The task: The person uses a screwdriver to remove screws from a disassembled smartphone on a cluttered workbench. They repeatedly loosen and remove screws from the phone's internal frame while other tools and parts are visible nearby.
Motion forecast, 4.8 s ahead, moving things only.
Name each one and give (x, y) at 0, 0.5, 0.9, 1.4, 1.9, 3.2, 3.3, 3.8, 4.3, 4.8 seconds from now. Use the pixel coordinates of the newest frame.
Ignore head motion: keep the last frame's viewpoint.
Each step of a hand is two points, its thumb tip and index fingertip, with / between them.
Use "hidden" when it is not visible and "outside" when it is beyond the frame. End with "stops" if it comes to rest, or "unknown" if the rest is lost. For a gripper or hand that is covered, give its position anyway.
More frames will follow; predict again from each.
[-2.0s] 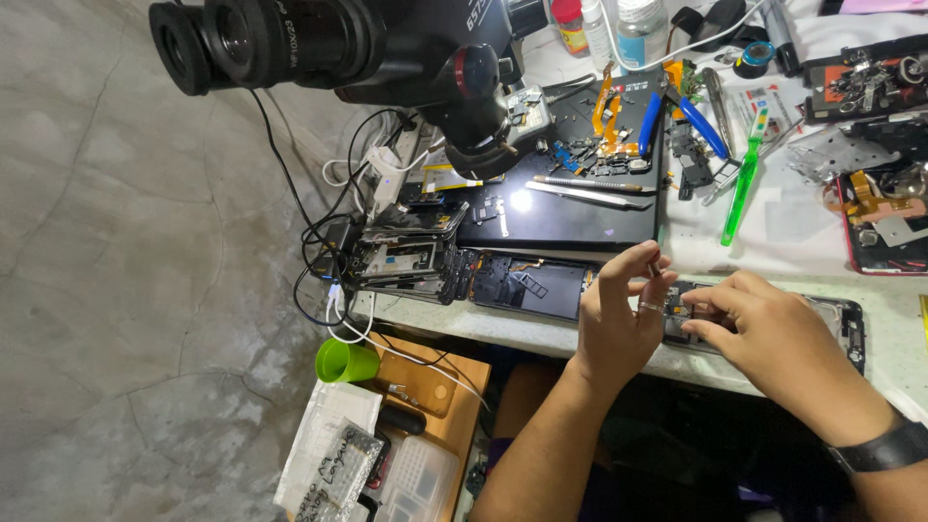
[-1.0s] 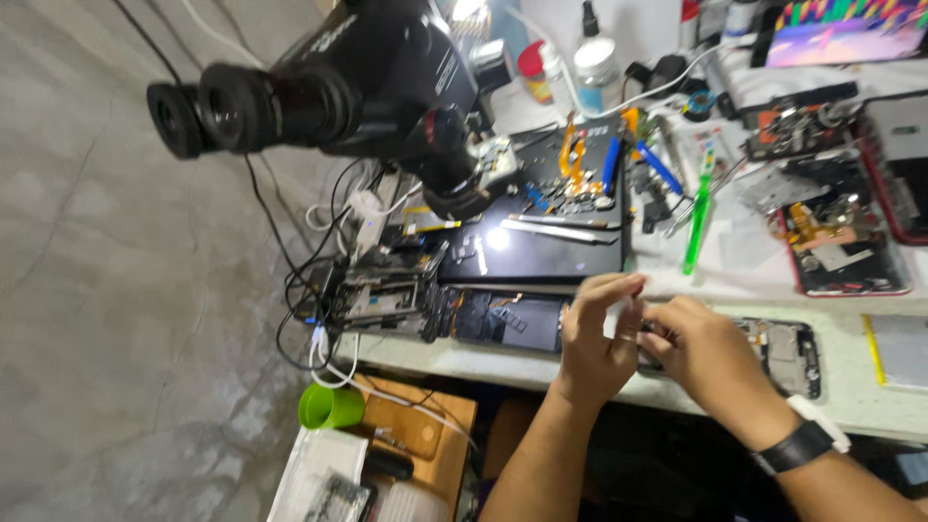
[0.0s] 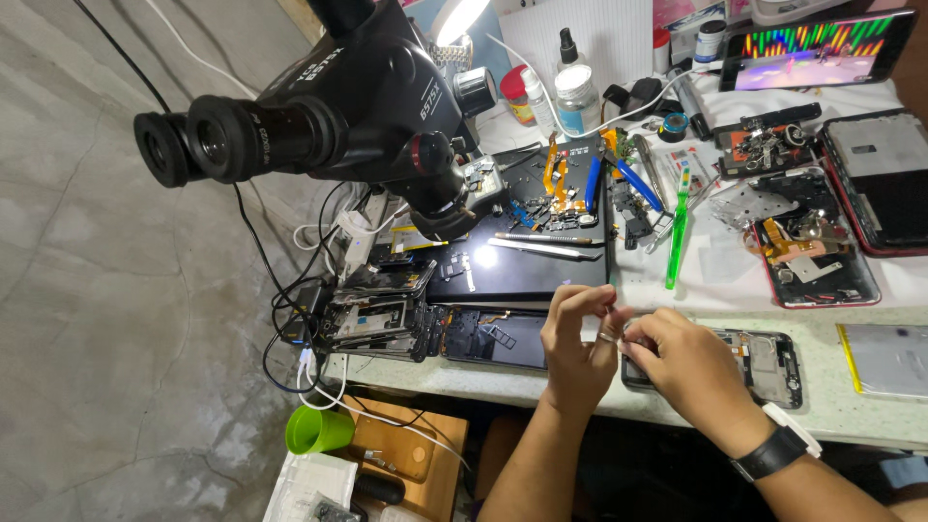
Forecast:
precision screwdriver with red cap: (609, 320) (617, 322) (613, 318) (602, 323) (608, 318) (585, 317) (586, 327) (592, 337) (587, 333) (572, 325)
left hand: (621, 309)/(610, 287) (617, 308)/(612, 289) (614, 313)/(601, 294) (607, 308)/(596, 288) (618, 314)/(605, 291) (606, 324)/(545, 305) (607, 335)/(544, 320) (614, 343)/(546, 326) (609, 340)/(544, 321) (593, 329)/(529, 315)
right hand: (624, 347)/(630, 338) (630, 349)/(634, 336) (632, 349)/(640, 340) (638, 342)/(649, 341) (654, 333)/(658, 337) (672, 350)/(681, 340) (676, 355)/(687, 346) (681, 362)/(691, 350) (676, 359)/(687, 351) (680, 351)/(678, 340)

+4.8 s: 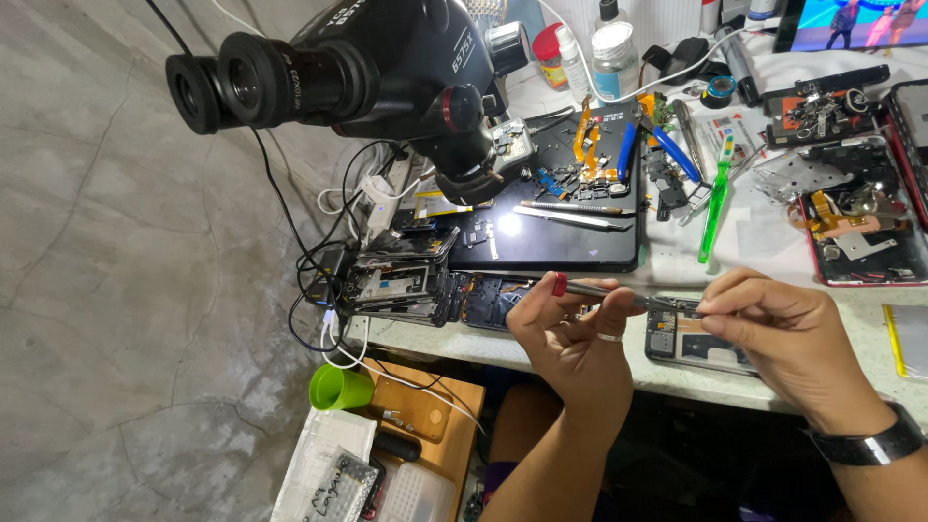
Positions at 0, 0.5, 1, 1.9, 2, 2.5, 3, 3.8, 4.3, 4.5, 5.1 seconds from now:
precision screwdriver with red cap: (602, 293) (610, 299) (602, 292) (641, 282) (642, 284) (641, 288) (643, 289) (652, 306) (663, 304) (666, 302) (669, 298)
left hand: (623, 298)/(557, 281) (634, 302)/(563, 292) (623, 296)/(555, 288) (652, 276)/(620, 247) (651, 282)/(627, 252) (651, 286)/(632, 255) (656, 287)/(637, 257) (666, 288)/(665, 268) (665, 296)/(658, 276) (664, 295)/(665, 272) (669, 288)/(670, 269)
right hand: (711, 326)/(710, 315) (727, 308)/(726, 297) (715, 306)/(702, 292) (673, 330)/(676, 304) (668, 336)/(672, 315) (672, 333)/(670, 315) (672, 332)/(670, 315) (666, 333)/(672, 327) stops

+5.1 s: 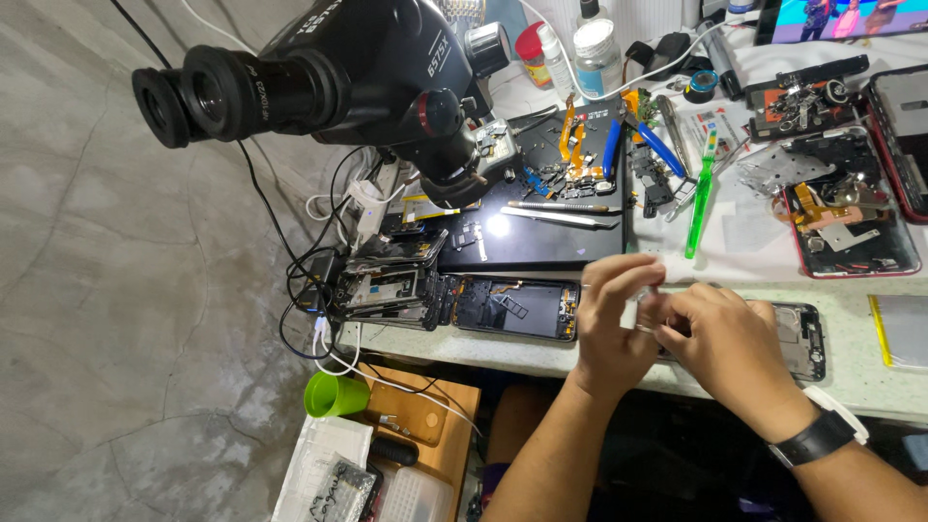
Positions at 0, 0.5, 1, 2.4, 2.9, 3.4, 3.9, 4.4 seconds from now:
precision screwdriver with red cap: (654, 297) (651, 301) (657, 303) (619, 271) (628, 273) (643, 283) (675, 303) (633, 288)
left hand: (654, 286)/(654, 268) (646, 286)/(651, 268) (666, 304)/(657, 280) (620, 279)/(564, 251) (635, 277)/(577, 247) (651, 291)/(595, 260) (678, 304)/(634, 265) (641, 289)/(586, 265)
right hand: (655, 332)/(662, 322) (652, 331)/(664, 325) (655, 330)/(664, 321) (672, 311)/(674, 295) (724, 312)/(722, 286) (728, 322)/(728, 303) (730, 341)/(735, 330) (718, 312)/(722, 303)

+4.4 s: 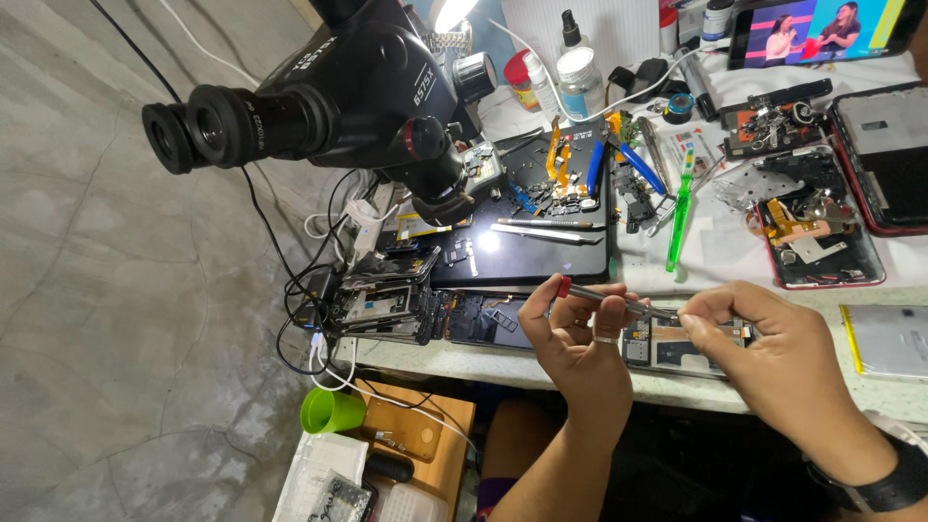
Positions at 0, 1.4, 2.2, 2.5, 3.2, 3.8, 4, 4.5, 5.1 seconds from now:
precision screwdriver with red cap: (609, 300) (612, 305) (617, 308) (613, 300) (606, 287) (621, 295) (623, 297) (629, 299) (644, 299)
left hand: (616, 301)/(565, 279) (625, 312)/(564, 302) (636, 317)/(574, 308) (631, 310)/(568, 296) (619, 297)/(576, 264) (632, 297)/(610, 264) (632, 298)/(613, 267) (636, 301)/(621, 268) (643, 295)/(639, 274)
right hand: (692, 322)/(696, 314) (721, 301)/(700, 303) (703, 299)/(687, 300) (705, 294)/(687, 298) (693, 301)/(682, 295) (650, 339)/(656, 318) (650, 338)/(657, 319) (651, 338)/(657, 318) (648, 328)/(653, 317)

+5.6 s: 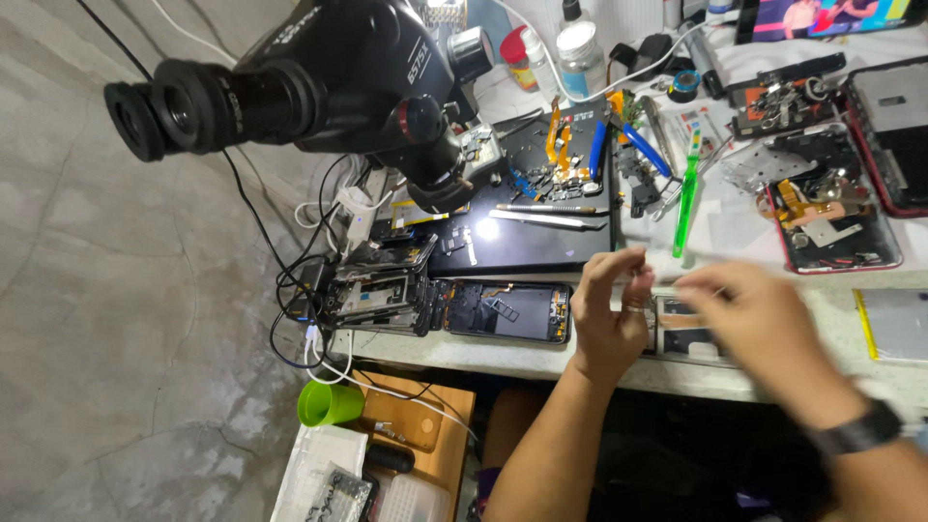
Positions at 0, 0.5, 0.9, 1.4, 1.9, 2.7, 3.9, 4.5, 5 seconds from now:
precision screwdriver with red cap: (639, 278) (656, 281) (654, 282) (641, 292) (658, 291) (617, 267) (643, 275) (657, 278) (659, 279)
left hand: (652, 270)/(639, 246) (668, 277)/(658, 252) (669, 277)/(660, 256) (654, 277)/(643, 259) (662, 280)/(657, 262) (631, 272)/(579, 244) (654, 283)/(608, 250) (671, 285)/(633, 244) (671, 282)/(634, 242)
right hand: (688, 293)/(685, 284) (841, 259)/(850, 254) (754, 291)/(760, 278) (663, 318)/(670, 309) (666, 318)/(674, 309) (710, 289)/(699, 269) (695, 306)/(697, 300) (697, 319)/(709, 310) (693, 321)/(705, 311)

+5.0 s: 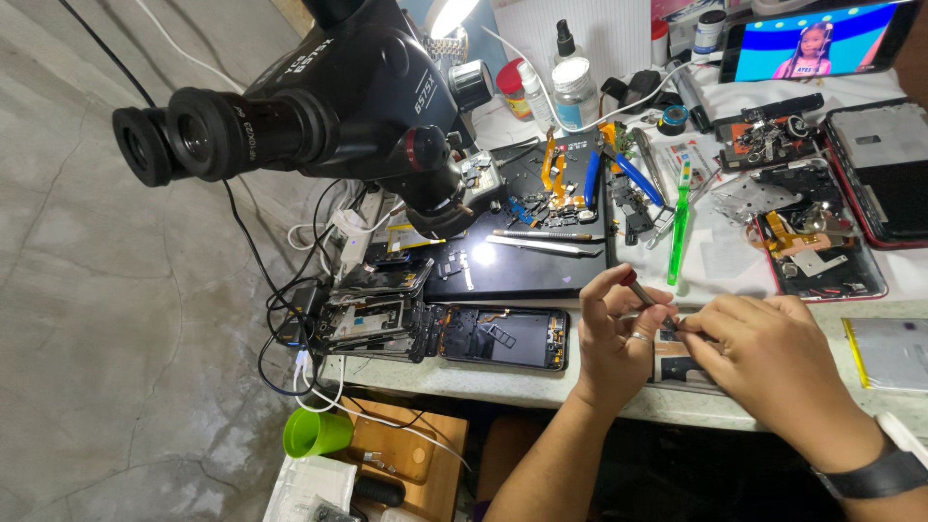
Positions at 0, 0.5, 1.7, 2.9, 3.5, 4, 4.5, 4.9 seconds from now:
precision screwdriver with red cap: (650, 302) (637, 295) (607, 304) (613, 318) (622, 330) (643, 334) (641, 321) (616, 308)
left hand: (661, 305)/(625, 266) (650, 301)/(604, 265) (620, 313)/(560, 295) (626, 325)/(564, 306) (640, 335)/(569, 322) (659, 339)/(597, 330) (660, 330)/(594, 315) (637, 318)/(568, 298)
right hand: (683, 342)/(694, 333) (688, 319)/(687, 313) (702, 315)/(685, 317) (717, 316)/(730, 317) (734, 324)/(725, 290) (728, 321)/(726, 292) (726, 310)/(730, 289) (723, 302)/(720, 287)

